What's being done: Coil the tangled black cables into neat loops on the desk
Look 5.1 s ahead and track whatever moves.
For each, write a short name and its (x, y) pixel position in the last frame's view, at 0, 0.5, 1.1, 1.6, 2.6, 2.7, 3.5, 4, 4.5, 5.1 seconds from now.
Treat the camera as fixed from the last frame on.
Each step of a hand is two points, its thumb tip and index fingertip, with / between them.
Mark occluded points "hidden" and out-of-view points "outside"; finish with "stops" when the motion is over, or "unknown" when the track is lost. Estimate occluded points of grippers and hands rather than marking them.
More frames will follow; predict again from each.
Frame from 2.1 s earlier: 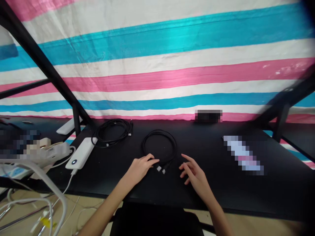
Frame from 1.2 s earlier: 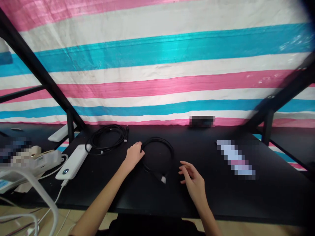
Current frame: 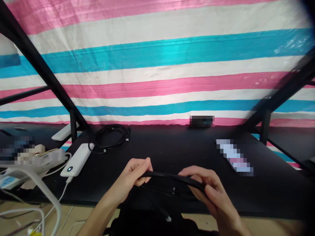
black HDMI cable: (170, 185) (176, 184) (161, 155) (159, 153) (169, 175) (166, 180) (169, 181) (169, 182) (175, 188) (174, 194)
left hand: (149, 157)/(147, 181) (158, 168)/(152, 181) (139, 151)/(131, 174) (145, 151)/(145, 160) (143, 165)/(149, 162) (143, 167)/(151, 162) (147, 176)/(155, 162) (146, 178)/(156, 167) (151, 176)/(158, 169) (151, 178)/(160, 180)
right hand: (196, 179)/(180, 173) (194, 172)/(188, 175) (177, 159)/(175, 159) (170, 160)/(167, 161) (190, 161)/(184, 154) (193, 164)/(186, 153) (199, 173)/(191, 161) (200, 178)/(188, 166) (202, 178)/(192, 169) (210, 181)/(197, 178)

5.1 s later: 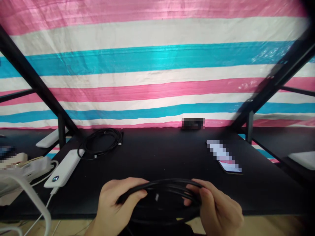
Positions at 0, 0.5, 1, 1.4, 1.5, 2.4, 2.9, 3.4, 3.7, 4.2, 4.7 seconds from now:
black HDMI cable: (162, 200) (156, 185) (145, 169) (150, 169) (149, 167) (148, 141) (150, 137) stops
black HDMI cable: (101, 142) (101, 142) (101, 142) (101, 142) (101, 142) (101, 142) (101, 142) (101, 141) (97, 139) (83, 131) (101, 142)
left hand: (140, 184)/(149, 186) (115, 160)/(121, 180) (123, 150)/(131, 155) (139, 160)/(131, 155) (137, 161)/(129, 152) (154, 156)/(157, 147) (128, 146)/(124, 139) (109, 148)/(109, 148) (103, 142)/(103, 140) (73, 136)/(74, 134) (81, 153)/(84, 165)
right hand: (199, 183)/(186, 181) (172, 181)/(176, 209) (160, 169)/(157, 171) (158, 171)/(158, 173) (159, 169)/(159, 169) (171, 161)/(168, 160) (170, 162)/(168, 162) stops

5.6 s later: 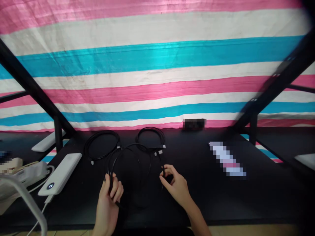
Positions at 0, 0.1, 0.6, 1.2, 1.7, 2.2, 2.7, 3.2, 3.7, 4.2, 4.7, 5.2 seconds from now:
black HDMI cable: (133, 174) (133, 176) (130, 181) (121, 195) (129, 192) (133, 194) (143, 204) (141, 207) (153, 202) (138, 200) (133, 190) (138, 190)
left hand: (111, 173)/(116, 176) (113, 174)/(117, 179) (109, 171)/(113, 185) (107, 181)/(107, 209) (123, 190)/(127, 210) (129, 183)/(134, 176) (143, 190)/(147, 186) (158, 212)/(160, 224) (142, 194)/(150, 208) (144, 179)/(158, 183) (120, 167)/(121, 179) (96, 171)/(94, 187)
right hand: (162, 176)/(162, 168) (162, 177)/(162, 169) (172, 169)/(168, 161) (177, 168)/(174, 166) (177, 168)/(174, 168) (179, 168)/(175, 173) (168, 175)/(162, 178) (158, 191)/(152, 196) (177, 177)/(173, 183) (146, 202)/(138, 216) (182, 180)/(172, 183) (253, 173)/(249, 177)

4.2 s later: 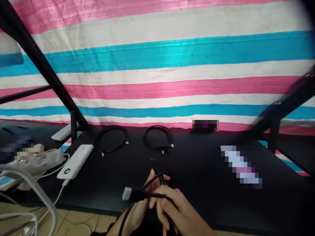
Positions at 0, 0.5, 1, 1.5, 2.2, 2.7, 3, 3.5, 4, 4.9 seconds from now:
black HDMI cable: (150, 191) (146, 182) (149, 184) (155, 187) (154, 190) (163, 196) (165, 195) (172, 204) (175, 207) (168, 201)
left hand: (153, 174)/(167, 180) (131, 160)/(131, 172) (109, 161)/(107, 176) unknown
right hand: (156, 196)/(147, 207) (192, 179)/(182, 181) (273, 181)/(267, 185) (209, 176)/(201, 173) (166, 207)/(165, 211) (226, 161)/(226, 171) (233, 166)/(235, 180) (255, 172)/(248, 179) (271, 176)/(254, 180) (256, 170)/(250, 180)

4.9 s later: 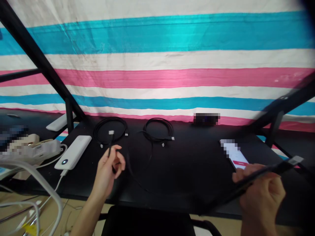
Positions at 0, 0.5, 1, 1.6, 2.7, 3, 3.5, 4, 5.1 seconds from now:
black HDMI cable: (170, 193) (162, 183) (164, 182) (148, 184) (157, 175) (165, 182) (156, 170) (164, 165) (157, 161)
left hand: (116, 146)/(120, 148) (62, 144)/(67, 147) (64, 144)/(73, 146) (79, 145)/(87, 147) (137, 158)/(136, 141) (164, 189)/(162, 157) (144, 154)/(145, 156) (146, 154)/(146, 151) (129, 154)/(128, 165)

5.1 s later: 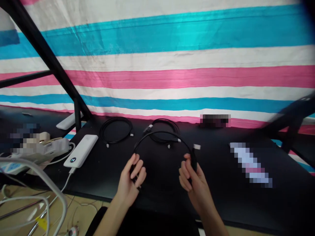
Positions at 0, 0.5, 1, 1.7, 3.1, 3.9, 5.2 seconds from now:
black HDMI cable: (163, 164) (164, 167) (165, 169) (169, 173) (168, 171) (168, 174) (175, 174)
left hand: (136, 155)/(135, 167) (136, 156)/(142, 167) (151, 164)/(149, 163) (158, 158)/(153, 162) (147, 158)/(153, 164) (150, 162)/(154, 169) (151, 171)/(160, 183)
right hand: (187, 159)/(183, 157) (190, 162)/(181, 163) (184, 159)/(178, 161) (186, 161)/(182, 165) (192, 162)/(189, 170) (193, 161)/(186, 165) (204, 167)/(197, 173)

